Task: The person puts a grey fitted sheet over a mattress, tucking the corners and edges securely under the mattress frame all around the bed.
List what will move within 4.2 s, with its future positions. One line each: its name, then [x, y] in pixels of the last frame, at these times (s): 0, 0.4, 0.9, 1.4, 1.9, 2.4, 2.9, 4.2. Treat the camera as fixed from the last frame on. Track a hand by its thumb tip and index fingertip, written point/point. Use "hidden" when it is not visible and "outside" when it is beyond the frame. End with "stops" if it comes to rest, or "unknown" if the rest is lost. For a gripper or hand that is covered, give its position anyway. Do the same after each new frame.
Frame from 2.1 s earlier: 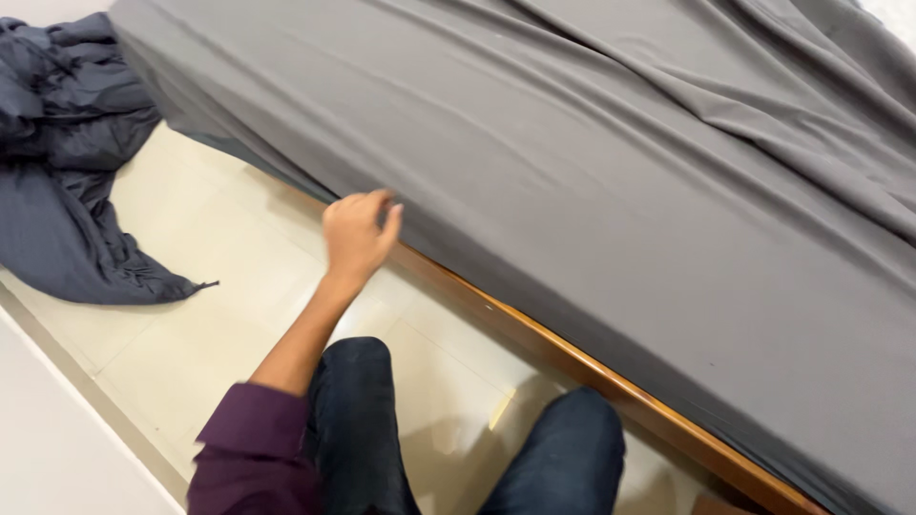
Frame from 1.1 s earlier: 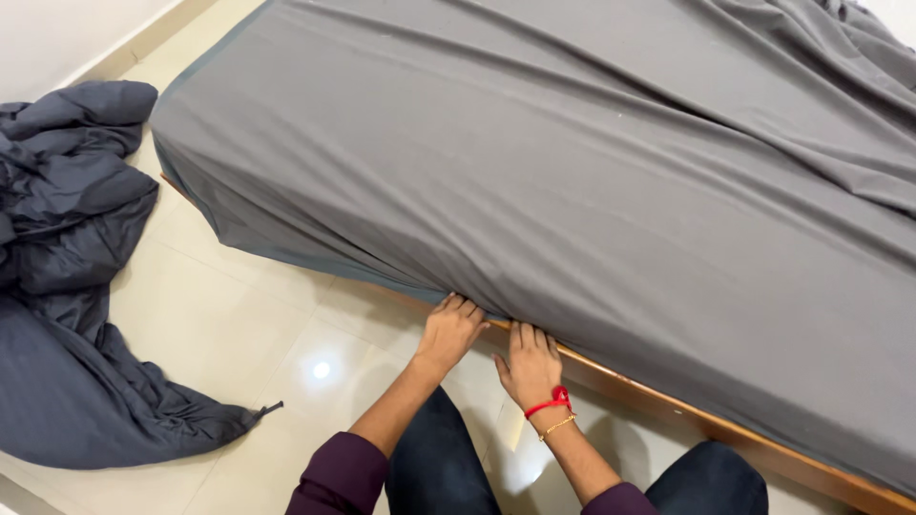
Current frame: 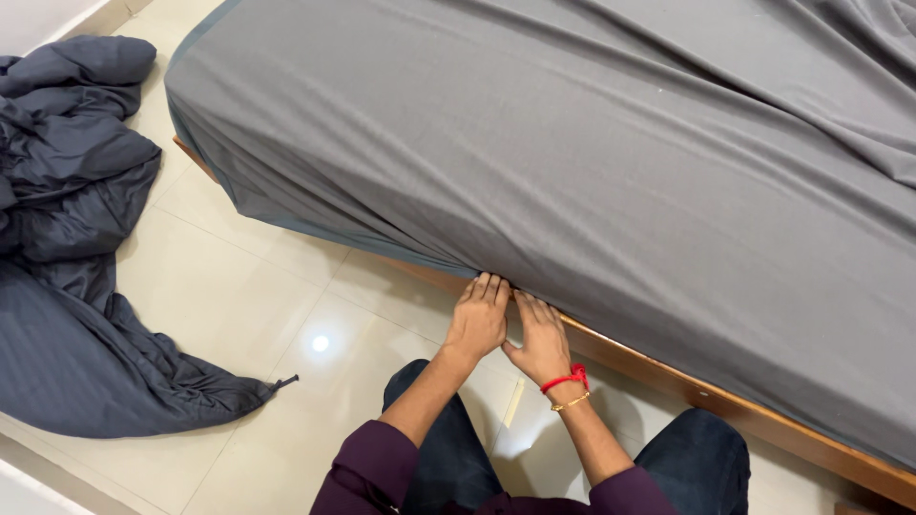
grey fitted sheet: [565, 157] [549, 169] [560, 162] [598, 177] [611, 153] [569, 137] [512, 134] [471, 125]
left hand: [499, 305]/[502, 279] [487, 301]/[492, 284] [466, 303]/[470, 268] [475, 293]/[480, 272] [458, 304]/[467, 279] [427, 276]/[442, 247] [401, 259]/[412, 239] [319, 255]/[333, 223]
right hand: [505, 341]/[518, 291] [495, 327]/[504, 279] [482, 337]/[505, 282] [481, 332]/[501, 269] [483, 328]/[489, 274] [465, 312]/[476, 265] [412, 291]/[422, 242] [349, 277]/[366, 224]

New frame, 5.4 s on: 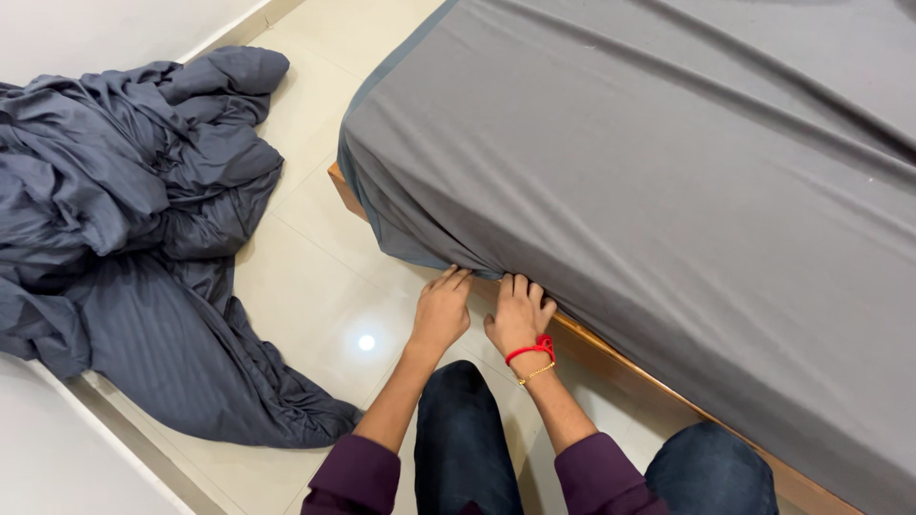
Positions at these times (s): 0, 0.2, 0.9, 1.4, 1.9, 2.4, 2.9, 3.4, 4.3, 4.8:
grey fitted sheet: [658, 193] [658, 192] [647, 186] [642, 185] [639, 182] [644, 167] [639, 156] [621, 159] stops
left hand: [457, 299]/[469, 272] [460, 295]/[473, 264] [437, 273]/[454, 249] [443, 268]/[452, 243] [434, 263]/[443, 245] [407, 278]/[416, 233] [400, 242]/[410, 209] [386, 232]/[397, 205] [370, 220]/[386, 198] [373, 189]/[365, 178]
right hand: [492, 320]/[507, 281] [480, 333]/[507, 283] [454, 309]/[472, 256] [446, 313]/[472, 260] [451, 292]/[449, 233] [439, 291]/[442, 237] [434, 276]/[429, 222] [425, 259]/[421, 223] [403, 251]/[398, 205] [387, 260]/[395, 210]

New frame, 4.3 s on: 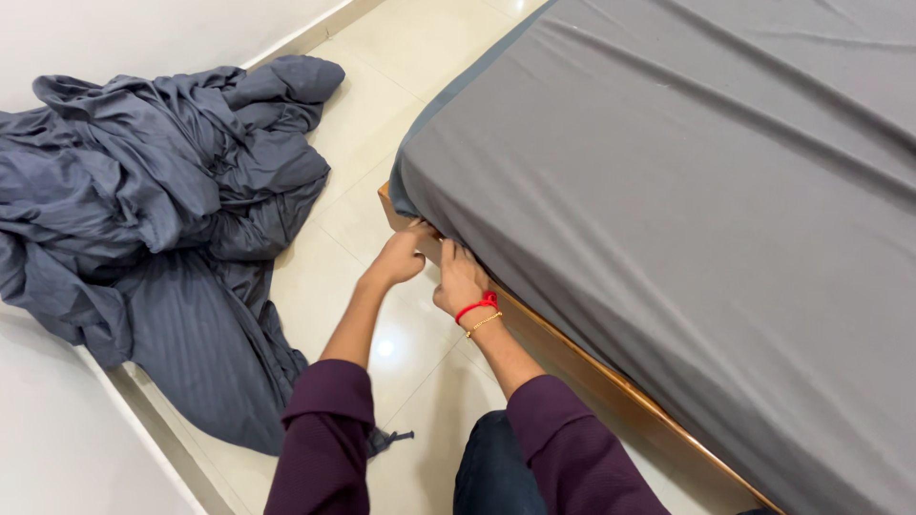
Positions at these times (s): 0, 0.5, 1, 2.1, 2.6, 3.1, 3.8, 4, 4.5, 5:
grey fitted sheet: [694, 215] [699, 212] [744, 231] [827, 293] [860, 304] [894, 338] outside outside outside outside
left hand: [416, 253]/[435, 232] [422, 219]/[414, 207] [421, 216]/[415, 206] [625, 269]/[621, 221] [637, 259]/[629, 207] [806, 369]/[800, 307] [843, 374]/[848, 309] [848, 373]/[855, 306] [847, 339]/[832, 270] [870, 339]/[856, 276]
right hand: [447, 288]/[448, 241] [429, 296]/[443, 245] [484, 341]/[508, 290] [896, 490]/outside outside outside outside outside outside outside

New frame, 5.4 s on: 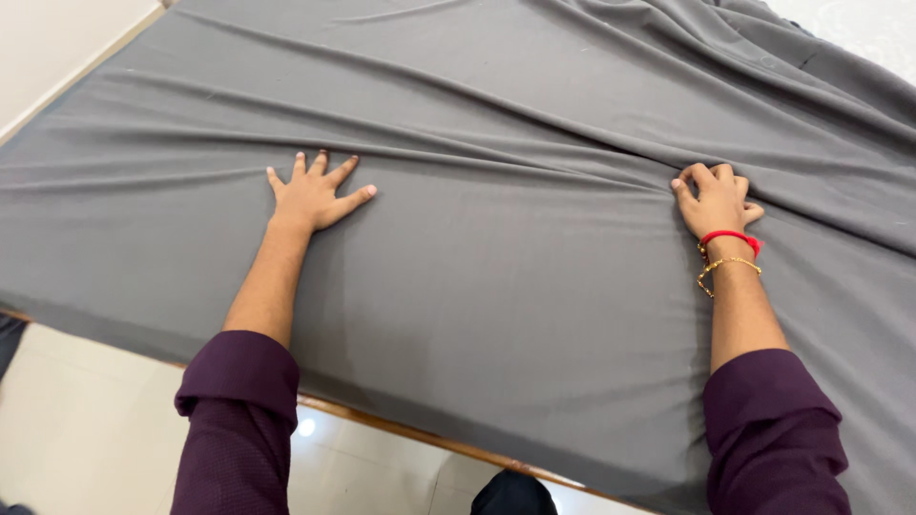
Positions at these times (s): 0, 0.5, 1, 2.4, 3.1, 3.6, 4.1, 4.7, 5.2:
grey fitted sheet: [501, 215] [499, 223] [463, 211] [562, 237] [616, 231] [647, 232] [559, 222] [452, 216] [412, 205]
left hand: [374, 194]/[352, 159] [386, 173]/[361, 145] [393, 183]/[363, 149] [562, 318]/[569, 265] [612, 333]/[620, 274] [617, 325]/[627, 266] [612, 323]/[617, 263] [595, 325]/[598, 267] [312, 178]/[293, 144]
right hand: [674, 183]/[681, 184] [651, 180]/[679, 157] [652, 145]/[687, 124] [756, 421]/[795, 384] outside outside outside [639, 227]/[654, 203] [616, 182]/[650, 168]

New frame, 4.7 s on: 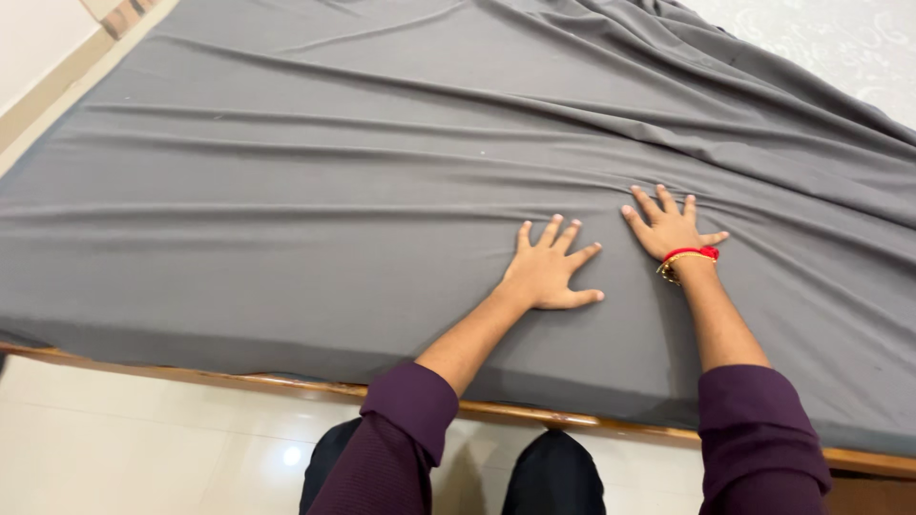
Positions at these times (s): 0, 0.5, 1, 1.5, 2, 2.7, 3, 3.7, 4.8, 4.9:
grey fitted sheet: [458, 215] [419, 208] [399, 192] [381, 190] [356, 195] [338, 173] [351, 98] [309, 3] outside outside
left hand: [599, 297]/[595, 247] [324, 190]/[299, 159] [330, 161]/[310, 132] [328, 160]/[302, 128] [331, 155]/[308, 116] [183, 132]/[172, 111] [178, 107]/[167, 79] [165, 88]/[154, 59] [126, 48]/[130, 24] [132, 32]/[140, 9]
right hand: [623, 210]/[632, 189] [599, 173]/[625, 159] [587, 139]/[621, 129] [552, 133]/[568, 135] [386, 118]/[407, 104] [380, 110]/[404, 83] [350, 66]/[396, 50] [346, 34]/[403, 24] [191, 32]/[241, 28] [195, 34]/[243, 29]

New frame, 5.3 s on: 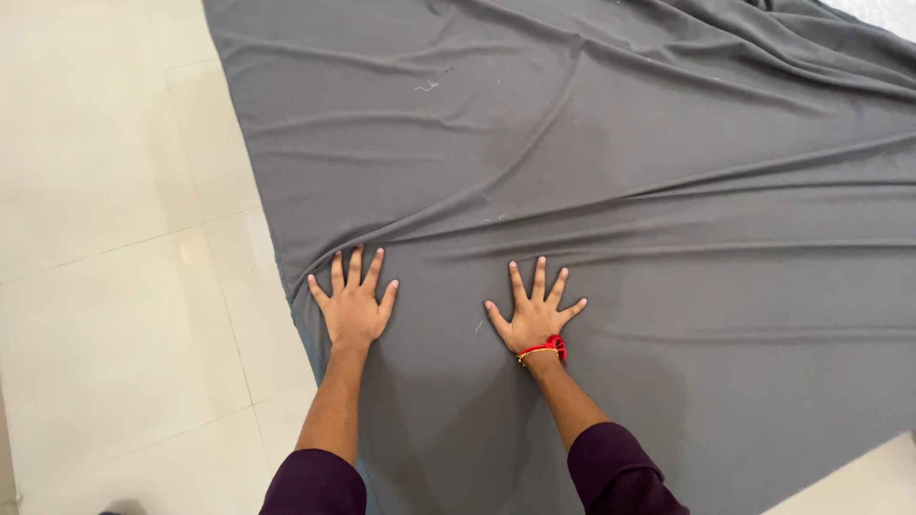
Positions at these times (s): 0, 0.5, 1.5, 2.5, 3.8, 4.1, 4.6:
grey fitted sheet: [587, 236] [560, 229] [478, 155] [448, 113] [429, 9] outside outside
left hand: [395, 285]/[380, 252] [390, 285]/[378, 251] [370, 273]/[355, 236] [236, 113]/[226, 114] [231, 29]/outside [226, 31]/outside [222, 18]/outside
right hand: [487, 307]/[513, 264] [483, 303]/[510, 262] [401, 172]/[444, 139] [386, 119]/[439, 101] [378, 56]/[405, 36] [356, 3]/outside outside

